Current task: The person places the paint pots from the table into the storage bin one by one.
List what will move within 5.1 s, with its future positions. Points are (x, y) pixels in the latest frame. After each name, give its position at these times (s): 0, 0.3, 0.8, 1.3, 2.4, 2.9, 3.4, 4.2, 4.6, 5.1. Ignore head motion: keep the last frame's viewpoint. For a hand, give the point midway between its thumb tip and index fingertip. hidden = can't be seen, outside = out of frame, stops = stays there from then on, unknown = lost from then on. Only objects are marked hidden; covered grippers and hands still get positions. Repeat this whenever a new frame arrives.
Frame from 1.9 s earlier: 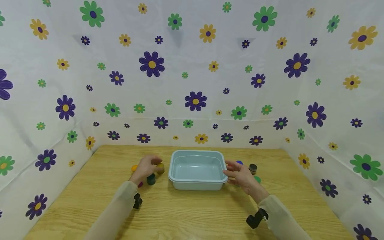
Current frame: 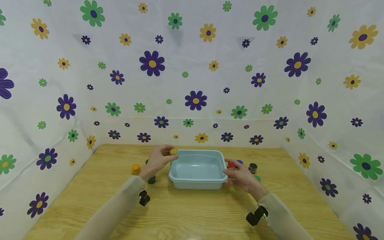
mustard-yellow paint pot: (173, 153) (181, 153) (193, 158) (201, 160) (208, 163) (209, 164) (208, 166) (212, 166) stops
left hand: (178, 151) (186, 152) (197, 157) (204, 159) (210, 162) (211, 163) (210, 164) (210, 163) (208, 160) (204, 156)

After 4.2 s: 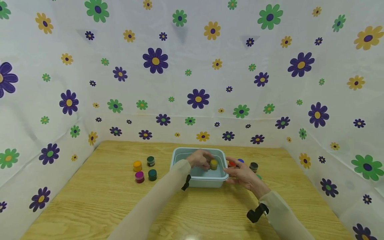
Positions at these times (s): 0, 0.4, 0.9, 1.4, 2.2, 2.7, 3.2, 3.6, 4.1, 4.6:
dark teal paint pot: (152, 175) (152, 175) (152, 175) (152, 175) (152, 175) (152, 175) (152, 175) (153, 174) (155, 169) (160, 161)
left hand: (212, 162) (209, 159) (205, 154) (194, 150) (173, 154) (161, 163) (157, 170) (157, 173) (159, 167) (165, 159)

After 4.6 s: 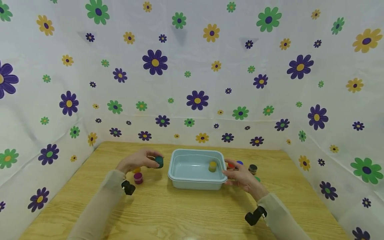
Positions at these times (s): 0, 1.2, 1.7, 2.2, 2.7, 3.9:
dark teal paint pot: (159, 162) (184, 155) (197, 164) (203, 169) (206, 170) (210, 173)
left hand: (164, 160) (188, 154) (201, 163) (206, 167) (209, 169) (212, 170)

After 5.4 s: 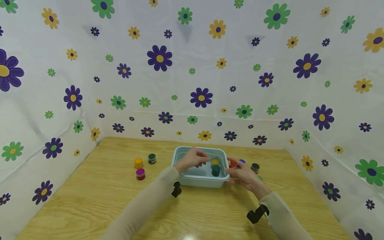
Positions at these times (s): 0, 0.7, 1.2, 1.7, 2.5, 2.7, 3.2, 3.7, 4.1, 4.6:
magenta paint pot: (140, 174) (140, 174) (140, 174) (140, 174) (140, 174) (140, 174) (140, 174) (141, 174) (144, 172) (151, 161)
left hand: (210, 158) (191, 148) (179, 147) (171, 149) (155, 162) (152, 164) (148, 169) (146, 173) (149, 170) (157, 160)

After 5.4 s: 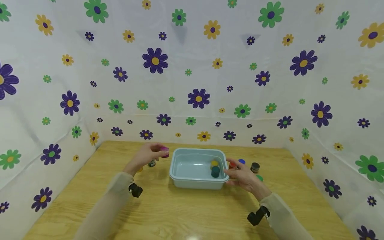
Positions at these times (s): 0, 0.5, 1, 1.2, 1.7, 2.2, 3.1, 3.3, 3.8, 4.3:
magenta paint pot: (164, 152) (179, 150) (185, 153) (188, 153) (195, 156) (199, 159) (204, 163) stops
left hand: (170, 150) (183, 148) (190, 151) (192, 152) (199, 154) (202, 158) (206, 163) stops

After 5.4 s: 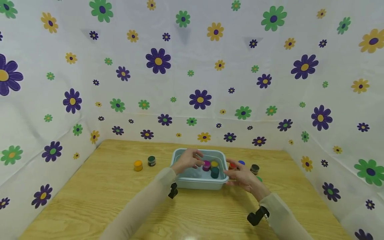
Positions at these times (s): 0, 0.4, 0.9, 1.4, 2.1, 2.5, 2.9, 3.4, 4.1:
dark green paint pot: (152, 161) (152, 161) (152, 161) (152, 161) (152, 161) (152, 161) (151, 161) (153, 155) (163, 146)
left hand: (205, 158) (197, 152) (185, 151) (174, 152) (157, 152) (157, 156) (157, 158) (159, 152) (168, 145)

